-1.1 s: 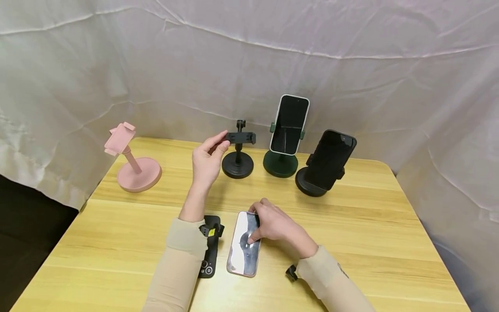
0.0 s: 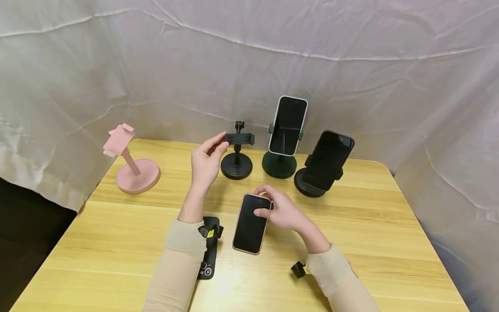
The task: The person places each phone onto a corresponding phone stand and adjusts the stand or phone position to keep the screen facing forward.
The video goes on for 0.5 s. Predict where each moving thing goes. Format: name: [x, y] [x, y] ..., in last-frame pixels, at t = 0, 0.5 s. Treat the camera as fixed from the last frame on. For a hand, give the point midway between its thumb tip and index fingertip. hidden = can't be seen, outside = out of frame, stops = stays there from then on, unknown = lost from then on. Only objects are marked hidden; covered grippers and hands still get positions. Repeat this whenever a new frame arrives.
phone in pink case: [251, 224] [252, 206]
right hand: [255, 204] [261, 189]

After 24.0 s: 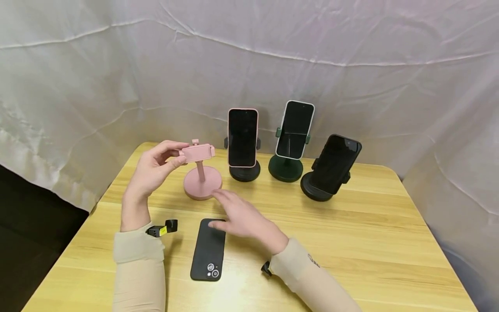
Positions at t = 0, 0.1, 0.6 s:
right hand: [212, 207] [212, 213] [212, 230]

